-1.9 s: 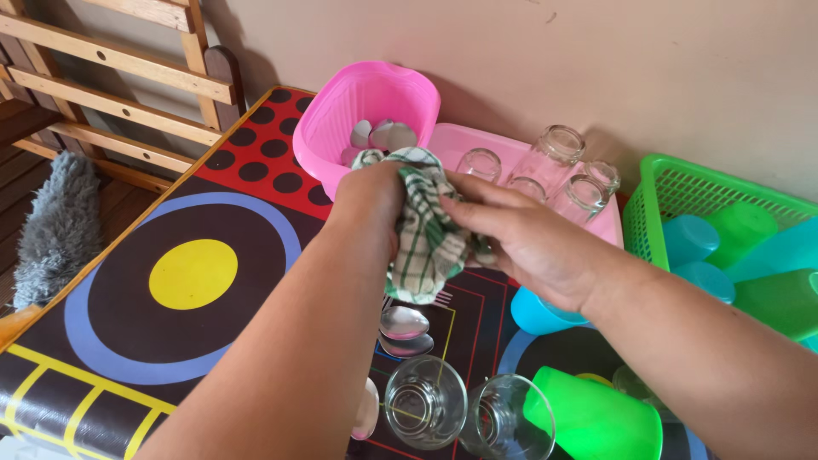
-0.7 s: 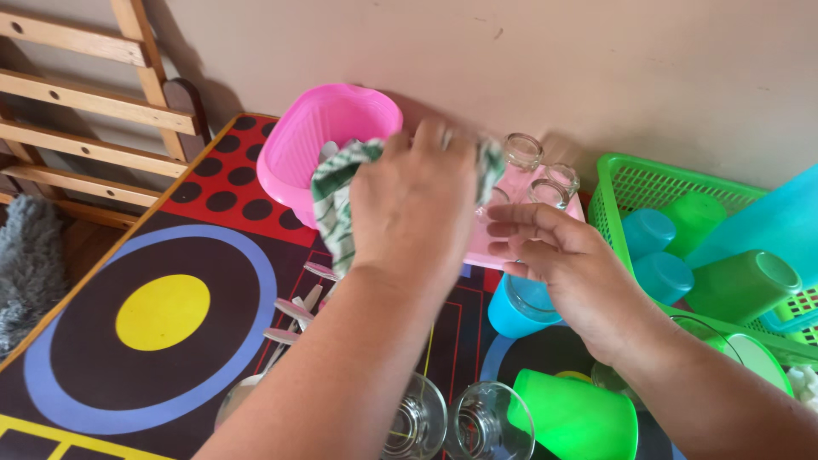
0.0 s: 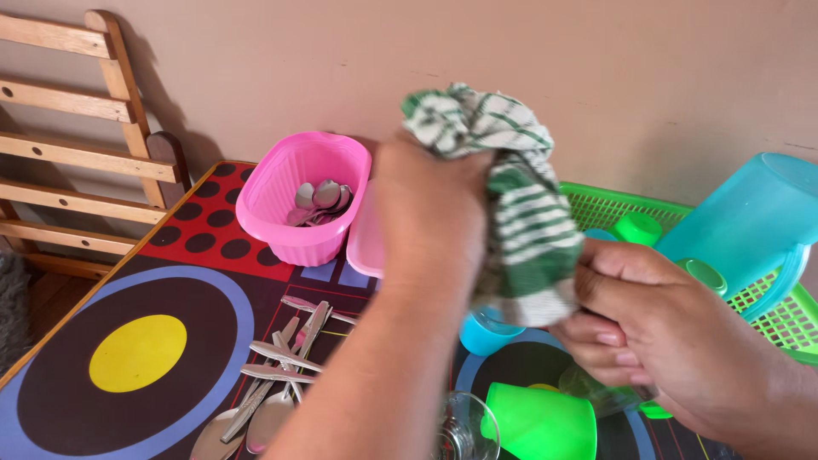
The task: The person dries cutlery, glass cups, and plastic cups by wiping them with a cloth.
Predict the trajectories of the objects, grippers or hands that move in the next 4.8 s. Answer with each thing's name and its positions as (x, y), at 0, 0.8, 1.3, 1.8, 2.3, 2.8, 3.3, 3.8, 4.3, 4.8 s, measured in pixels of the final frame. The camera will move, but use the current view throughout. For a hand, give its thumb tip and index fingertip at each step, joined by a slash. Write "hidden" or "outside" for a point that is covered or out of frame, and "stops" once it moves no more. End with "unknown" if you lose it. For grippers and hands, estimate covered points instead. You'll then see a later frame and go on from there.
green and white checked cloth: (518, 198) (533, 302) (506, 268) (473, 291) (524, 311) (511, 313) (483, 317) (477, 267) (511, 270) (527, 289)
metal spoon: (578, 310) (587, 340) (550, 331) (543, 284) (559, 305) (572, 292) (557, 291) (541, 278) (565, 279) (531, 249)
left hand: (496, 142)/(498, 134) (539, 247)/(546, 222) (481, 223)/(493, 212) (452, 263)/(460, 244) (500, 299)/(500, 299) (487, 282)/(495, 270) (473, 261)/(486, 252) (466, 202)/(455, 208) (484, 225)/(495, 215) (529, 248)/(533, 227)
right hand: (577, 282)/(588, 307) (563, 321)/(587, 343) (564, 316)/(586, 342) (591, 302)/(569, 303) (595, 311)/(597, 321) (602, 301)/(567, 297) (599, 296)/(571, 296) (578, 295)/(555, 297) (588, 302)/(573, 306) (589, 300)/(562, 298)

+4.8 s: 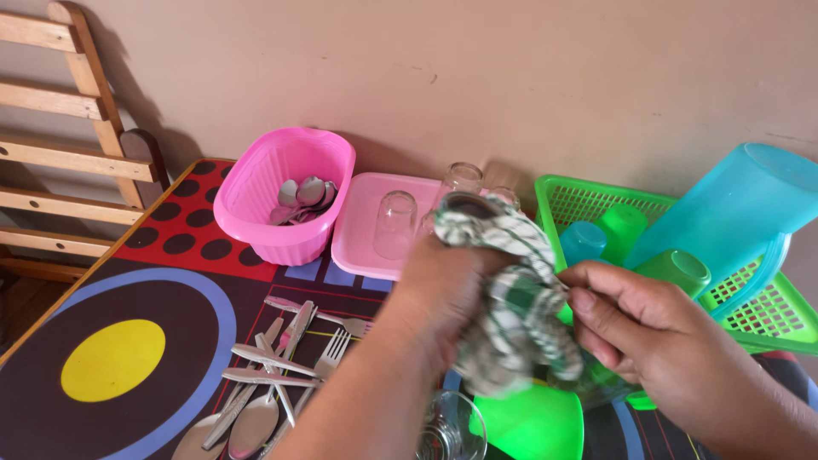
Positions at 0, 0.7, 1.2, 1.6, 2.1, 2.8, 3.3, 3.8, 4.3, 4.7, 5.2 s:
green and white checked cloth: (514, 291) (487, 253) (500, 221) (514, 244) (488, 235) (537, 244) (485, 229) (450, 282) (502, 236) (510, 240) (495, 223)
metal spoon: (518, 249) (558, 242) (485, 187) (509, 160) (496, 176) (499, 170) (542, 285) (540, 256) hidden hidden hidden
left hand: (515, 249)/(519, 228) (467, 216)/(455, 195) (461, 171)/(494, 166) (477, 187)/(530, 195) (472, 162)/(487, 178) (514, 191)/(519, 189) (468, 186)/(478, 178) (445, 240)/(447, 222) (472, 185)/(476, 176) (477, 199)/(485, 206) (470, 177)/(473, 181)
right hand: (577, 300)/(550, 298) (601, 257)/(575, 261) (548, 266)/(566, 291) (577, 268)/(593, 260) (575, 317)/(587, 302) (559, 289)/(548, 310) (558, 304)/(546, 324) (589, 269)/(585, 288) (562, 292)/(545, 310) (554, 309)/(533, 300) (566, 281)/(560, 307)

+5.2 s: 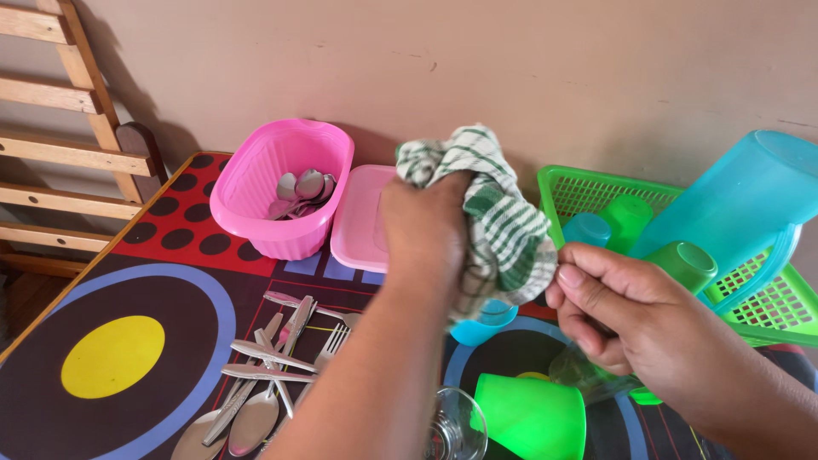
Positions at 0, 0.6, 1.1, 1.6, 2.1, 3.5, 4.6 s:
green and white checked cloth: (496, 217) (498, 206) (534, 253) (608, 319) (539, 209) (509, 267) (552, 261)
metal spoon: hidden hidden (531, 165) (584, 153) (522, 125) (559, 267) (525, 170)
left hand: (469, 169)/(473, 174) (447, 170)/(450, 149) (513, 213)/(513, 220) (580, 236)/(569, 231) (537, 201)/(545, 190) (520, 236)/(527, 210) (540, 214)/(543, 193)
right hand: (570, 277)/(563, 304) (555, 263)/(547, 289) (614, 196)/(569, 194) (599, 193)/(557, 190) (580, 238)/(566, 262) (572, 295)/(575, 327) (577, 273)/(562, 294)

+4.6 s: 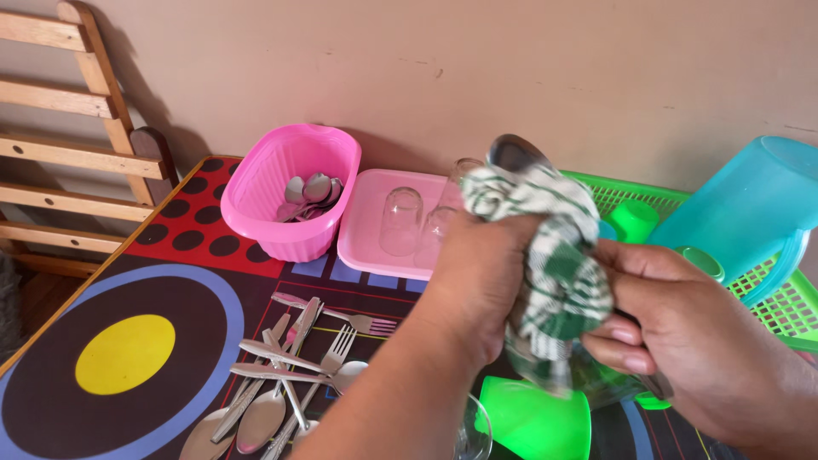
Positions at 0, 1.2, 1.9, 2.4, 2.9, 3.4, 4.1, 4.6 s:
green and white checked cloth: (556, 262) (525, 187) (551, 281) (569, 274) (564, 262) (578, 237) (536, 228) (505, 295)
metal spoon: (530, 172) (577, 233) (565, 190) (555, 155) (594, 179) (566, 167) (580, 229) (590, 269)
left hand: (544, 215)/(547, 195) (493, 142)/(500, 108) (550, 237)/(551, 223) (567, 236)/(594, 236) (527, 211)/(574, 213) (557, 190)/(563, 184) (512, 204)/(516, 200) (505, 240)/(526, 237)
right hand: (581, 275)/(566, 296) (600, 251)/(592, 289) (592, 294)/(585, 312) (644, 255)/(646, 275) (653, 264)/(731, 307) (611, 298)/(609, 321) (604, 277)/(613, 326) (625, 272)/(633, 302)

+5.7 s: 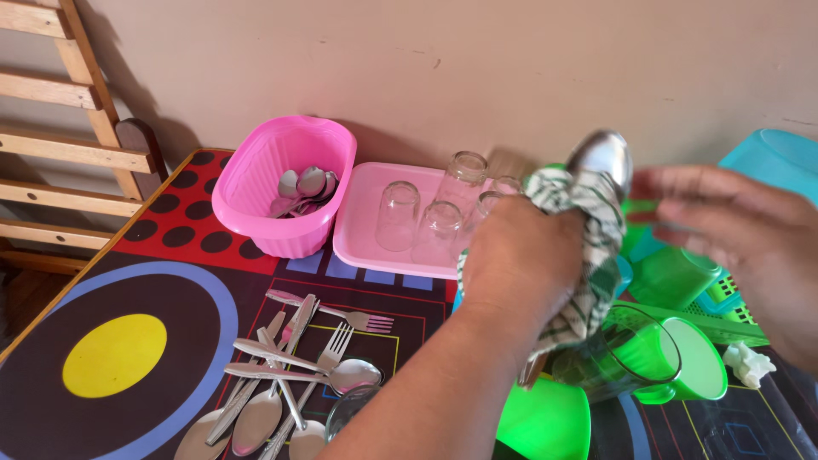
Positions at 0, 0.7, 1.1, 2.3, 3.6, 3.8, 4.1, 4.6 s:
green and white checked cloth: (588, 256) (627, 344) (602, 338) (442, 331) (591, 326) (651, 292) (664, 309) (712, 311)
metal spoon: (598, 176) (660, 210) (608, 206) (303, 185) stops
clear drinking glass: hidden (477, 285) (477, 285) (490, 274) (643, 275) (656, 244) (637, 198) (666, 211)
left hand: (570, 216)/(539, 236) (602, 297)/(575, 297) (576, 323)/(561, 315) (432, 257)/(443, 257) (648, 296)/(626, 258) (653, 315)/(672, 273) (678, 254)/(637, 217) (720, 269)/(656, 232)
right hand: (680, 203)/(646, 189) (707, 105)/(669, 132) (647, 107)/(618, 149) (505, 315)/(493, 306) (717, 204)/(621, 237) (660, 195)/(630, 228) (673, 192)/(642, 183) (703, 194)/(656, 205)

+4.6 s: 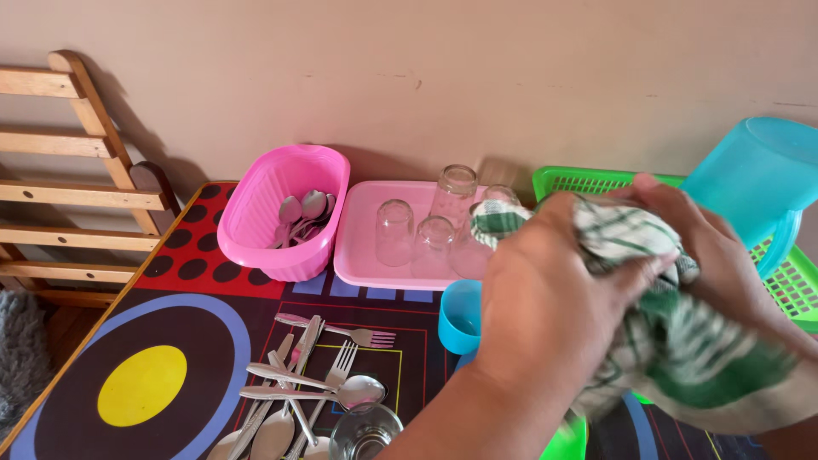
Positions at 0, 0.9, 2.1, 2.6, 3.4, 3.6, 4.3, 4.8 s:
green and white checked cloth: (652, 307) (594, 177) (503, 286) (537, 269) (568, 269) (545, 299) (546, 283) (522, 338)
clear drinking glass: (620, 211) (638, 238) (586, 261) (645, 300) (647, 240) (612, 320) (645, 243) (596, 309)
left hand: (656, 267)/(602, 234) (606, 211)/(583, 120) (532, 230)/(545, 217) (557, 193)/(569, 187) (557, 193)/(572, 173) (557, 249)/(545, 243) (545, 213)/(563, 200) (547, 305)/(537, 273)
right hand: (664, 190)/(624, 202) (666, 190)/(600, 180) (570, 299)/(539, 227) (668, 226)/(574, 235) (670, 206)/(580, 228) (570, 307)/(546, 237) (667, 209)/(572, 235) (583, 358)/(553, 242)

